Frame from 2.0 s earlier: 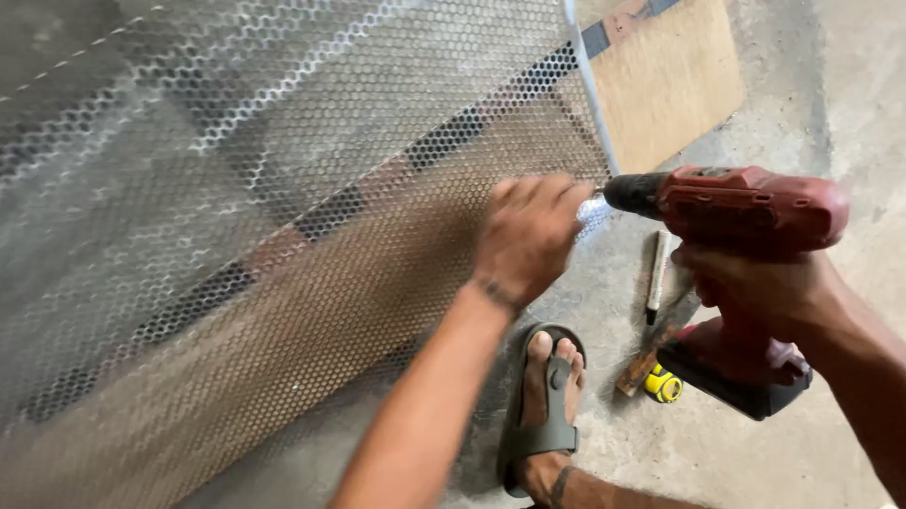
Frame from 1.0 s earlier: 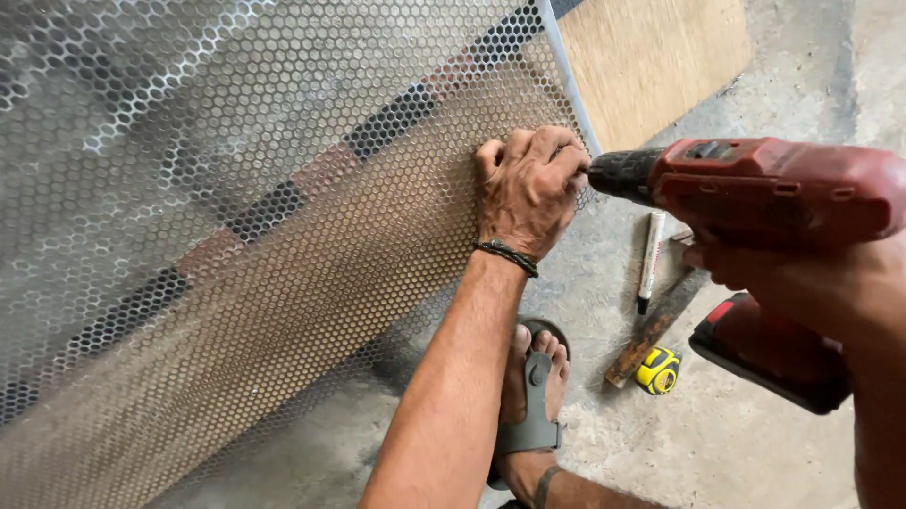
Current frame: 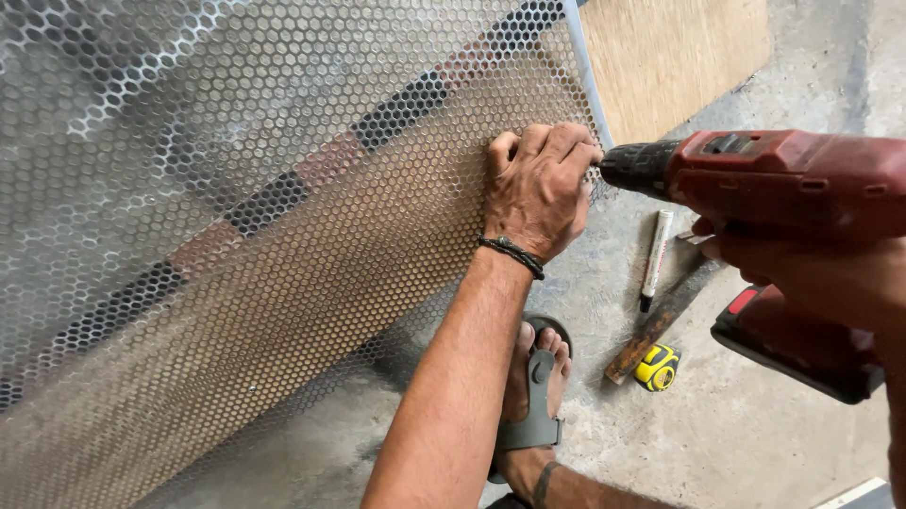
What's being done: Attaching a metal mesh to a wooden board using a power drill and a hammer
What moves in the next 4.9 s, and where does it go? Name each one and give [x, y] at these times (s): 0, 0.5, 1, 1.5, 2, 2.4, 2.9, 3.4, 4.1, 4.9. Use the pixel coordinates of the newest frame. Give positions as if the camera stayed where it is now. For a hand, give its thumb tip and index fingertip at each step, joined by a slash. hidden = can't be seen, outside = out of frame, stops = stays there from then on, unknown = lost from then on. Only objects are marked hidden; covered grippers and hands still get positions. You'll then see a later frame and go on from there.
red cordless power drill: [796, 206] [791, 206] [760, 236] [774, 171] [773, 195] [766, 174] [757, 172] [760, 170] [760, 167] [856, 270]
left hand: [574, 174]/[597, 156] [572, 166]/[593, 126] [573, 175]/[594, 121] [563, 206]/[559, 140] [568, 208]/[564, 137] [570, 205]/[563, 136] [571, 218]/[562, 136] stops
right hand: [721, 242]/[722, 180] [727, 249]/[726, 186] [712, 243]/[698, 203] [734, 235]/[720, 178] [701, 251]/[694, 145] [715, 239]/[714, 186] [699, 238]/[702, 172] [702, 234]/[700, 152] [709, 236]/[708, 161] [808, 298]/[808, 191]

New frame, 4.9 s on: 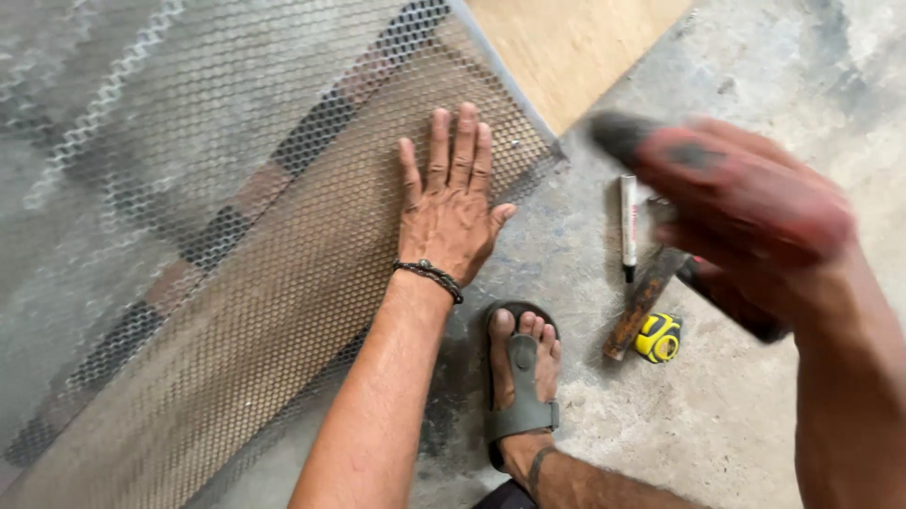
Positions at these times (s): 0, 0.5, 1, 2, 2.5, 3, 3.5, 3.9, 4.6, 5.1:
red cordless power drill: [743, 205] [754, 271] [739, 259] stops
claw hammer: [654, 283] [654, 283] [676, 253] [598, 202] [619, 212] [600, 210] [543, 249] [533, 246] [560, 253] [559, 246]
left hand: [511, 204]/[481, 126] [413, 277]/[407, 222] [526, 199]/[488, 121] [530, 195]/[491, 116] [525, 196]/[491, 118] [513, 190]/[527, 130] [500, 178]/[525, 127] [495, 179]/[525, 130] stops
right hand: [705, 242]/[690, 130] [728, 261]/[768, 247] [642, 292]/[714, 241] [597, 233]/[605, 228] [603, 236]/[605, 203] [586, 235]/[610, 222] [528, 264]/[509, 282] [511, 257]/[508, 262] [543, 262]/[527, 257] [541, 252]/[526, 251]

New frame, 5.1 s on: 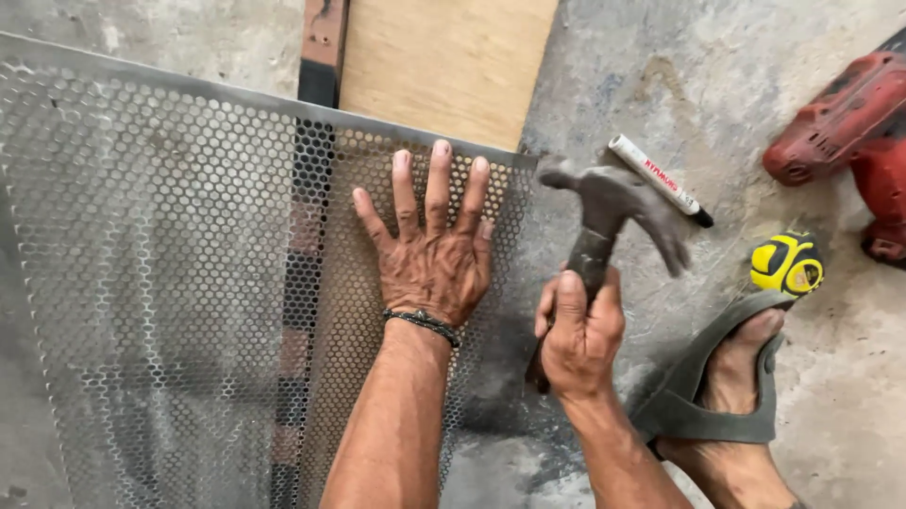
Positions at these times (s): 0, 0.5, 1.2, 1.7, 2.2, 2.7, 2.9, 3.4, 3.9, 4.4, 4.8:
claw hammer: [593, 247] [592, 245] [549, 272] [554, 306] [527, 309] [535, 315] [525, 333] [527, 368] [534, 384] [533, 383] [502, 395]
left hand: [482, 220]/[483, 161] [480, 219]/[481, 161] [482, 217]/[479, 162] [466, 224]/[477, 161] [469, 220]/[477, 162] [464, 261]/[462, 205] [454, 263]/[461, 206] stops
right hand: [571, 272]/[557, 275] [572, 268]/[553, 270] [528, 306]/[535, 301] [531, 336]/[530, 335] [505, 339]/[513, 340] [515, 345]/[522, 341] [499, 356]/[509, 359] [502, 397]/[506, 391] [508, 409]/[507, 396] [511, 413]/[510, 395] [483, 417]/[484, 417]

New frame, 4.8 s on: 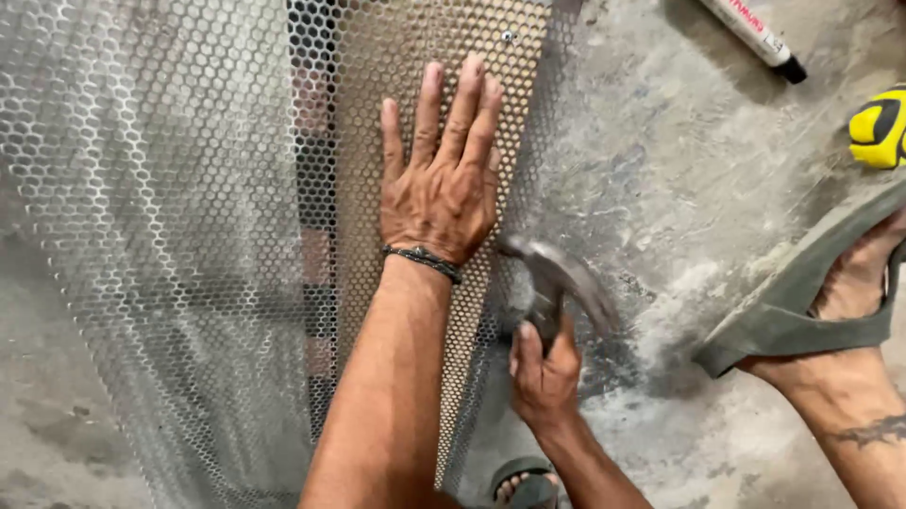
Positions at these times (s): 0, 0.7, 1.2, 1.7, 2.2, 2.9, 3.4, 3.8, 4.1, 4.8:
claw hammer: [545, 304] [546, 318] [572, 311] [573, 301] [578, 244] [585, 166] [601, 244] [603, 240] [597, 223] [617, 174]
left hand: [487, 155]/[491, 81] [490, 152]/[491, 81] [502, 304]/[453, 228] [506, 299]/[463, 223] stops
right hand: [524, 327]/[525, 329] [527, 343]/[525, 343] [551, 336]/[573, 322] [538, 328]/[567, 299] [554, 271]/[577, 278] [560, 203]/[592, 199] [579, 257]/[564, 266] [582, 245]/[550, 269] [577, 223]/[543, 260] [602, 188]/[581, 198]

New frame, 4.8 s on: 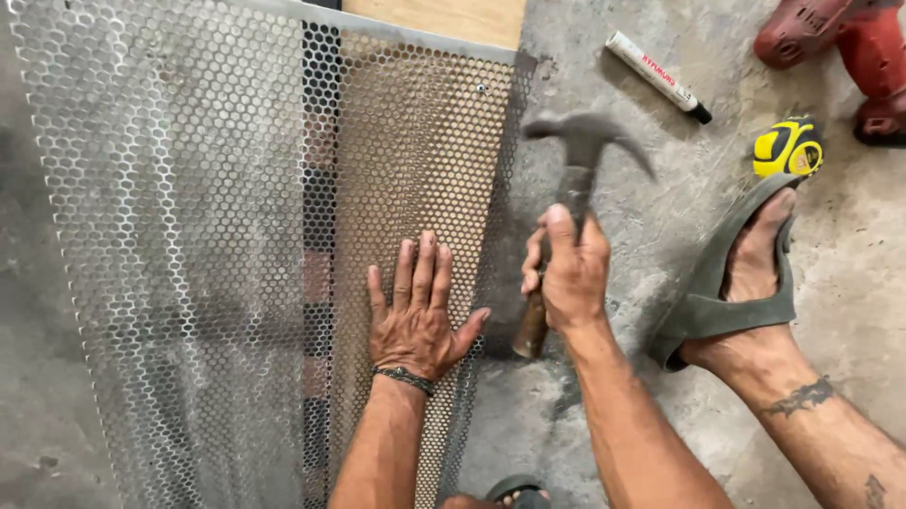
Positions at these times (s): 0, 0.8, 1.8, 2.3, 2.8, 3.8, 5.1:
claw hammer: [573, 198] [575, 151] [558, 186] [540, 261] [534, 287] [549, 257] [559, 178]
right hand: [562, 210]/[545, 219] [564, 159]/[544, 175] [539, 211]/[564, 220] [520, 287]/[542, 274] [511, 304]/[505, 330] [539, 269]/[526, 275] [551, 186]/[532, 200]

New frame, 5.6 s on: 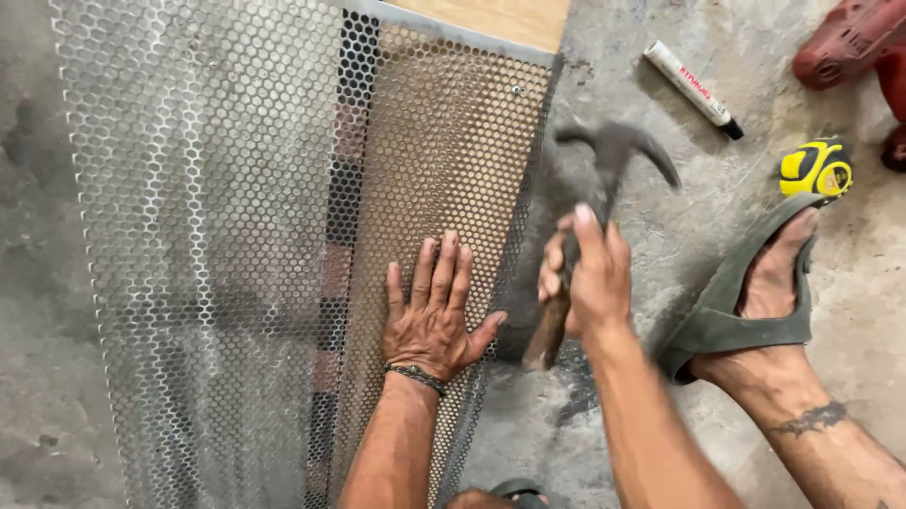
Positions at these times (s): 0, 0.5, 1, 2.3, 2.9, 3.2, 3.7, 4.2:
claw hammer: [597, 209] [557, 300] [582, 292] [566, 271] [546, 321] [556, 309] [571, 310] [537, 333]
right hand: [591, 212]/[567, 223] [550, 306]/[533, 315] [560, 305]/[569, 264] [540, 294]/[557, 281] [527, 338]/[517, 369] [547, 325]/[531, 329] [562, 320]/[540, 319] [525, 347]/[518, 350]

